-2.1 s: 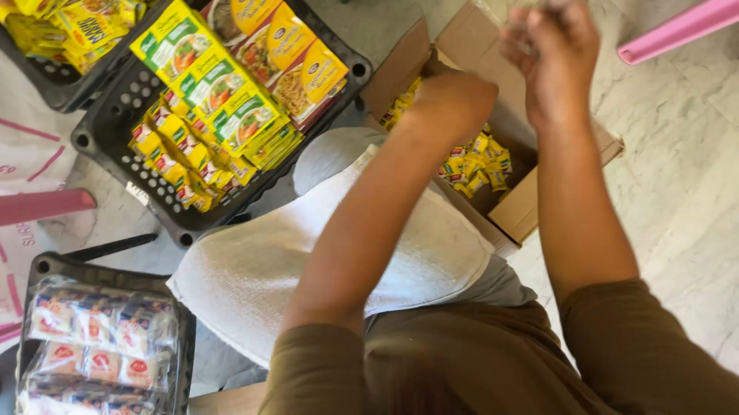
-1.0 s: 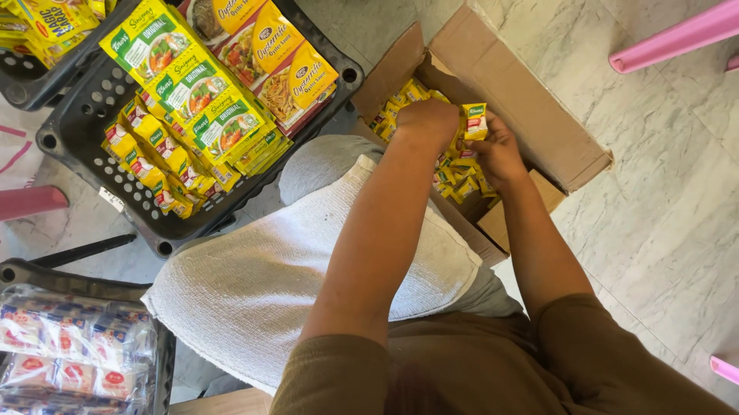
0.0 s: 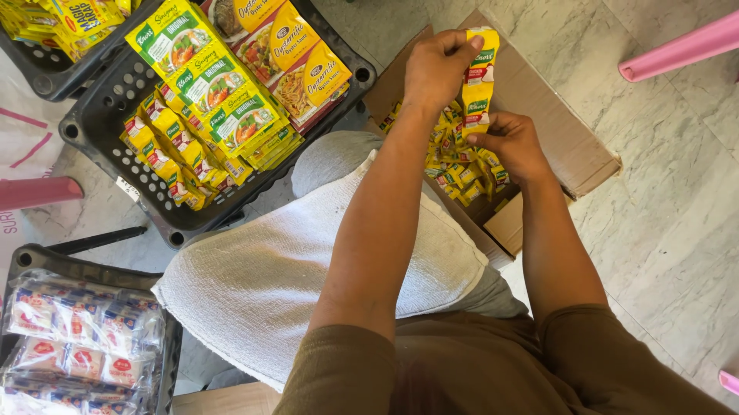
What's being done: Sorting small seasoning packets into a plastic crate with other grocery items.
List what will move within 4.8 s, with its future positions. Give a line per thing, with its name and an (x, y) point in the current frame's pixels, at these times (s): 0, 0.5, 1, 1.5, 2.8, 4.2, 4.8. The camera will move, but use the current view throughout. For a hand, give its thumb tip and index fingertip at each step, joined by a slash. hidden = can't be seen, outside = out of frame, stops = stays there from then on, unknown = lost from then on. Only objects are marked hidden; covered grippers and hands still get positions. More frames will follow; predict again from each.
long strip of yellow Knorr seasoning packets: (479, 83) (510, 95) (516, 74) (503, 87) (523, 51) (451, 40) (449, 44)
left hand: (479, 39)/(473, 46) (474, 61)/(455, 64) (499, 77)/(526, 48) (495, 89)/(518, 71) (499, 52)/(501, 45) outside outside
right hand: (470, 137)/(469, 123) (510, 109)/(522, 94) (521, 75)/(520, 72) (507, 86)/(509, 75) (540, 55)/(542, 34) (431, 110)/(429, 90) (464, 100)/(457, 102)

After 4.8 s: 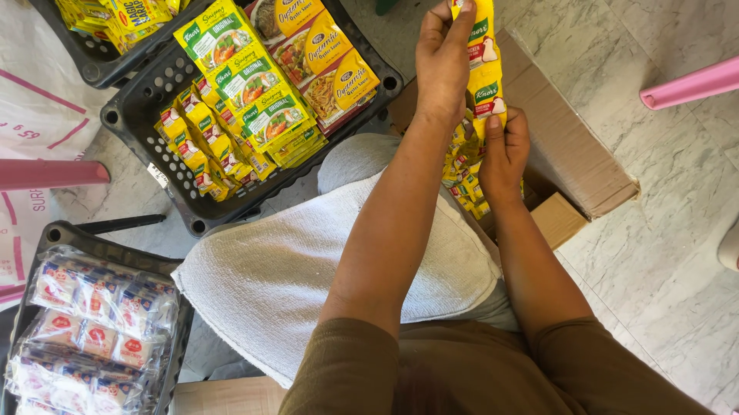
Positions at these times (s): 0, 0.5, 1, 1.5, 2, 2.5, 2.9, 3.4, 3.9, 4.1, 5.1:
long strip of yellow Knorr seasoning packets: (484, 63) (506, 100) (536, 107) (546, 82) (512, 38) outside (59, 58) (198, 148) (195, 141) (224, 145) (214, 153)
left hand: (466, 7)/(467, 11) (477, 20)/(449, 7) (570, 95)/(560, 70) (567, 114)/(542, 44) (526, 42)/(508, 18) (491, 22)/outside (36, 45)/(45, 40) (164, 109)/(180, 125) (189, 114)/(159, 118) (194, 130)/(158, 117) (176, 134)/(146, 123)
right hand: (494, 116)/(487, 117) (516, 116)/(511, 117) (531, 114)/(549, 91) (575, 77)/(577, 63) (526, 74)/(533, 48) (415, 64)/(435, 31) (137, 129)/(68, 48) (176, 196)/(164, 169) (161, 181)/(156, 170) (162, 150)/(152, 131) (159, 113)/(150, 96)

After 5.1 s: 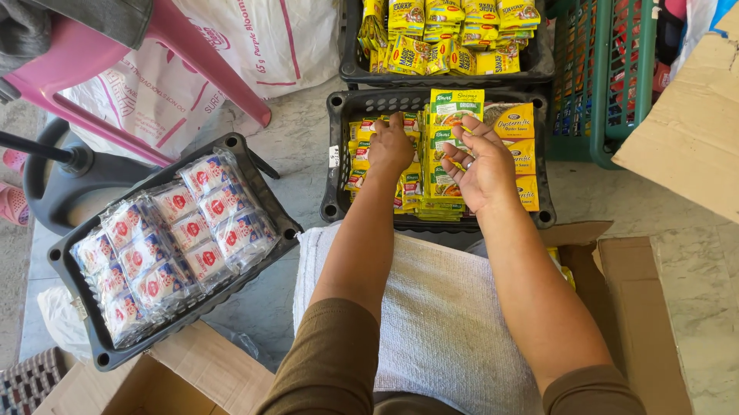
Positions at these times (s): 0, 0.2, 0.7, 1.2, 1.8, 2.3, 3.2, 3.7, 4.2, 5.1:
long strip of yellow Knorr seasoning packets: (409, 167) (410, 168) (415, 136) stops
bunch of yellow Knorr seasoning packets: hidden hidden hidden hidden hidden hidden (641, 292) (608, 315) (613, 311) (621, 302)
left hand: (411, 139)/(398, 117) (414, 142)/(404, 114) (490, 102)/(492, 75) (717, 302)/(727, 286) (599, 291)/(593, 287) (603, 296)/(598, 291) (656, 305)/(647, 286) (617, 295)/(620, 284) (609, 289)/(611, 284) (625, 292)/(618, 282)
right hand: (466, 135)/(467, 120) (472, 134)/(471, 117) outside (733, 309)/(738, 306) (537, 326)/(549, 314) (572, 327)/(562, 334) (602, 304)/(604, 300) (539, 306)/(563, 308) (547, 296)/(554, 302) (620, 293)/(591, 282)

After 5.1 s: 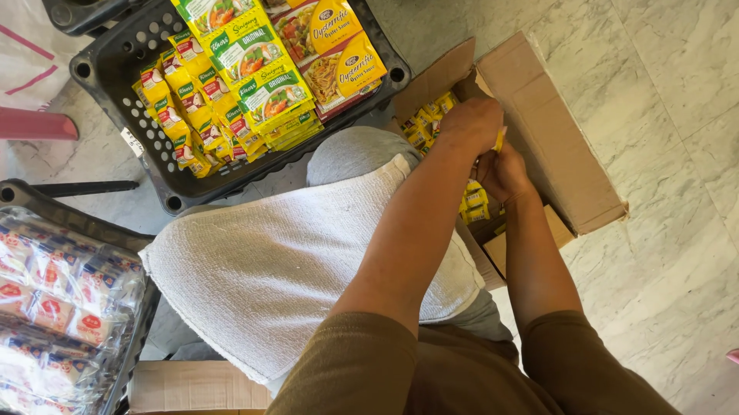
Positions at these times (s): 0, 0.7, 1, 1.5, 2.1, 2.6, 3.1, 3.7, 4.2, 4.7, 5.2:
bunch of yellow Knorr seasoning packets: (499, 139) (505, 129) (502, 130) (511, 152) (511, 125) outside (157, 46) (143, 25) (143, 20) (143, 20) (119, 57)
left hand: (495, 129)/(487, 120) (493, 128)/(498, 106) (489, 132)/(496, 109) (488, 138)/(489, 129) (523, 129)/(516, 111) outside (79, 64)/(69, 54) (129, 69)/(108, 77) (163, 109)/(130, 100) (143, 103)/(119, 66) (99, 70)/(69, 26)
right hand: (495, 129)/(467, 132) (472, 213)/(472, 186) (467, 211)/(467, 188) (501, 152)/(500, 145) (519, 116)/(492, 106) outside (122, 17)/(133, 15) (115, 6)/(125, 5) (116, 5)/(126, 1) (118, 11)/(127, 7) (102, 39)/(113, 50)

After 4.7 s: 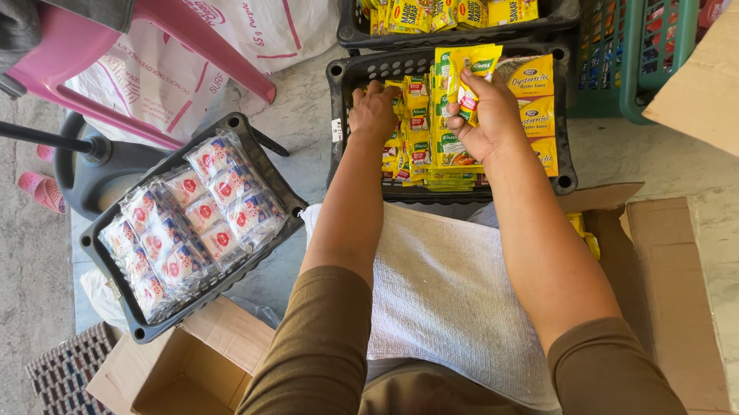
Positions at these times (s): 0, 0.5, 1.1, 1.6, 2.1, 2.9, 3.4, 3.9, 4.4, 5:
bunch of yellow Knorr seasoning packets: (473, 81) (433, 91) (391, 115) (391, 125) (394, 116) (410, 100) (406, 101) (404, 101) (393, 118) (394, 118)
left hand: (392, 119)/(397, 91) (420, 93)/(425, 62) (390, 110)/(385, 107) (392, 146)/(385, 143) (386, 163)/(380, 152) (388, 87)/(391, 90) (403, 108)/(396, 93) (397, 96)/(393, 83) (393, 116)/(381, 114) (393, 119)/(378, 108)
right hand: (467, 70)/(468, 69) (434, 77)/(429, 85) (399, 107)/(394, 114) (390, 100)/(397, 105) (389, 98)/(399, 104) (404, 105)/(405, 80) (408, 102)/(411, 76) (403, 97)/(401, 92) (412, 86)/(412, 74) (404, 123)/(402, 106)

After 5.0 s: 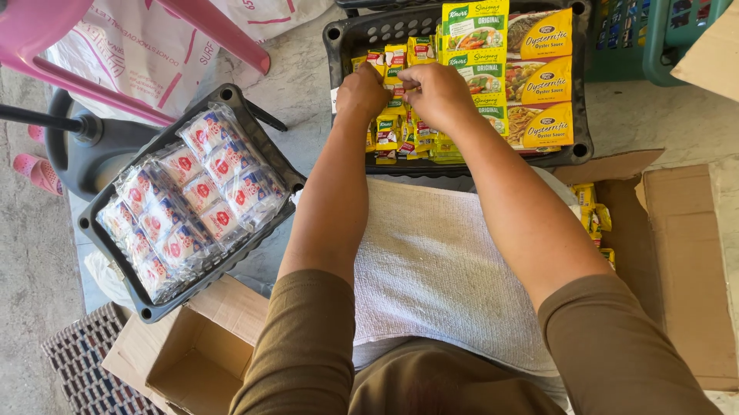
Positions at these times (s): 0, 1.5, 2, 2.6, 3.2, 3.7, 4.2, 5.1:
bunch of yellow Knorr seasoning packets: (394, 90) (408, 100) stops
handful of small yellow Knorr packets: hidden hidden hidden (713, 200) (484, 48) (459, 71) (444, 62) (457, 64)
left hand: (392, 91)/(376, 80) (632, 234)/(628, 231) (641, 235)/(637, 230) (738, 220)/(730, 181) (495, 1)/outside (449, 76)/(463, 29) (421, 20)/(428, 34) (409, 59)/(395, 52)
right hand: (405, 94)/(402, 76) (586, 236)/(586, 228) (588, 239)/(588, 230) (688, 185)/(709, 167) (480, 39)/outside (467, 53)/(449, 31) (448, 55)/(442, 40) (456, 47)/(461, 24)

